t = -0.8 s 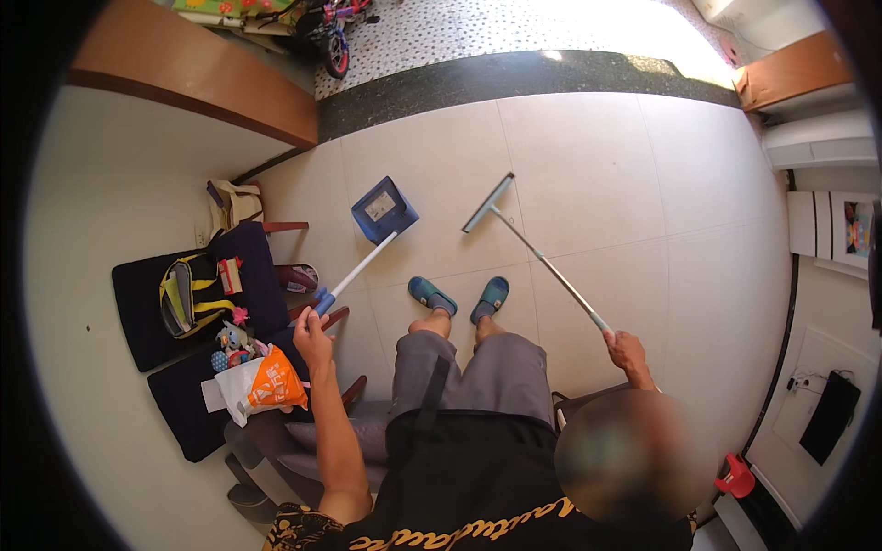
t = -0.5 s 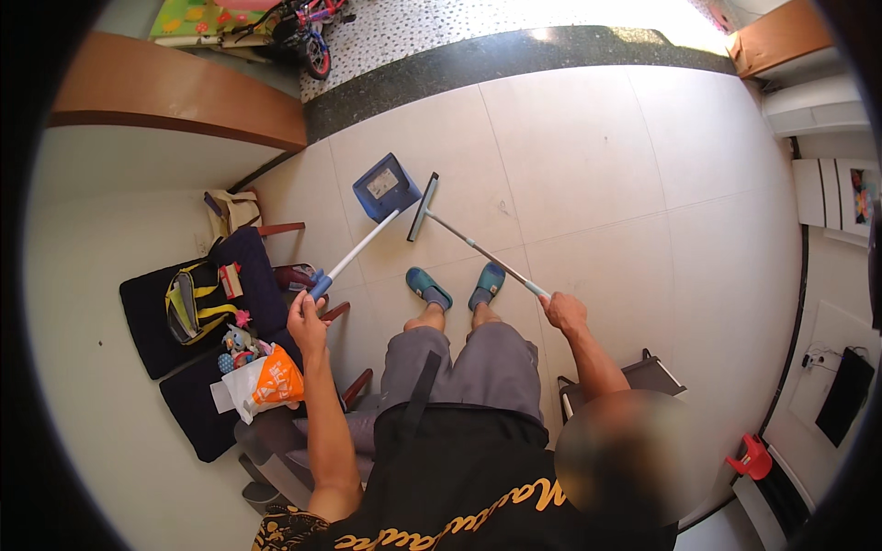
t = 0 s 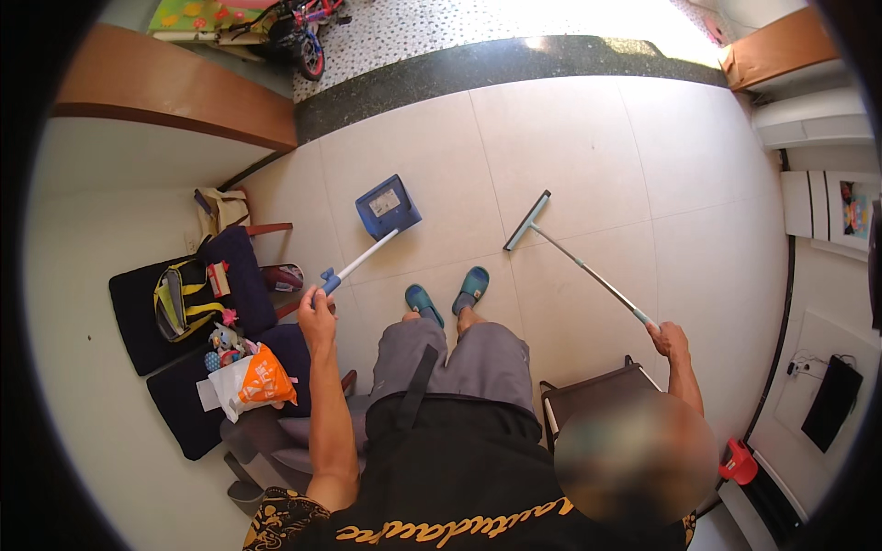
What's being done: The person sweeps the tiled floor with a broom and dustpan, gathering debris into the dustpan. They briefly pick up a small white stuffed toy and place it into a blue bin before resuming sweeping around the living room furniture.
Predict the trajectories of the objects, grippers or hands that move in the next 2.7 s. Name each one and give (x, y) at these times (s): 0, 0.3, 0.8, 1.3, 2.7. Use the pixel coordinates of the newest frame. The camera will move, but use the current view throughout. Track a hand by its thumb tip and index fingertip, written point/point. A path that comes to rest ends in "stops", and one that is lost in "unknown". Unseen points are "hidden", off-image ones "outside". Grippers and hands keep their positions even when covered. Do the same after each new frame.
blue long-handled dustpan: (386, 214) (373, 207) (342, 194) (334, 176) (408, 60)
squeegee broom with metal handle: (576, 260) (501, 204) (499, 174) (542, 162) (543, 99)
left hand: (319, 290)/(317, 285) (312, 295)/(311, 291) (308, 273)/(307, 273) (315, 253)/(315, 257) (360, 116)/(355, 123)
right hand: (649, 323)/(661, 336) (580, 278)/(592, 291) (573, 240)/(586, 259) (630, 231)/(645, 251) (606, 163)/(617, 181)

